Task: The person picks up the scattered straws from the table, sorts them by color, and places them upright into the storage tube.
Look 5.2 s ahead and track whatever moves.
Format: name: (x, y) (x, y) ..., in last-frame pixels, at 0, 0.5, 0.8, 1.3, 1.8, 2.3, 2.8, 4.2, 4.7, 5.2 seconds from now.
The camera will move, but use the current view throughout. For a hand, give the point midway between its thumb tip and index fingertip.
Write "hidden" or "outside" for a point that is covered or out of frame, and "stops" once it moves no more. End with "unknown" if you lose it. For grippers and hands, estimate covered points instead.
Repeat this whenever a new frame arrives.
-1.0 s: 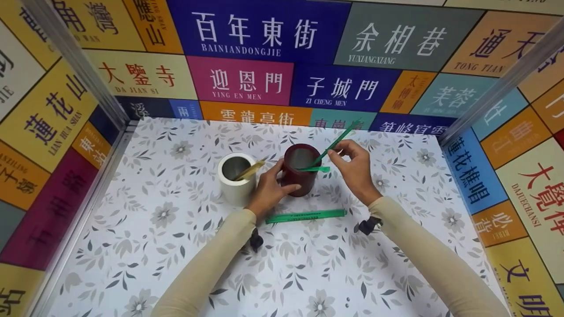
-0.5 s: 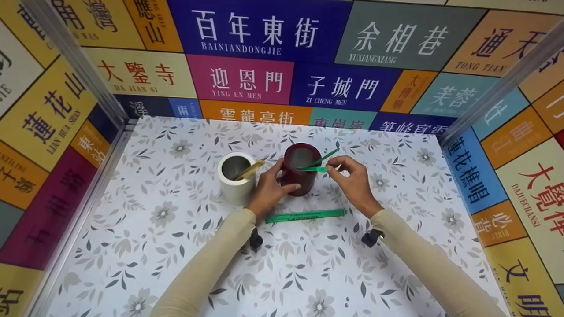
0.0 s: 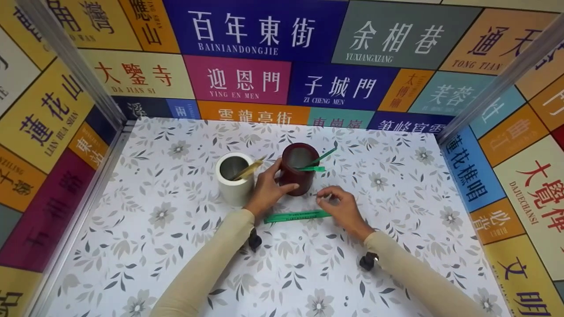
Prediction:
green wrapped straw: (304, 217) (304, 217) (303, 218) (308, 223) (321, 212) (343, 174) (361, 147) (315, 156) stops
right hand: (323, 194) (313, 212) (311, 216) (315, 218) (337, 211) (356, 183) (363, 150) (333, 155) (327, 187) (321, 208)

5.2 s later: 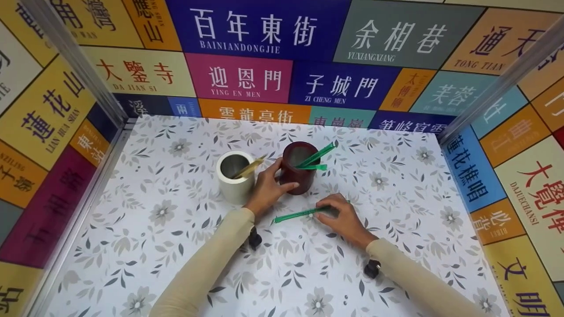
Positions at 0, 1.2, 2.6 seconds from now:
green wrapped straw: (311, 211) (319, 209) (351, 127)
right hand: (321, 207) (330, 206) (354, 127)

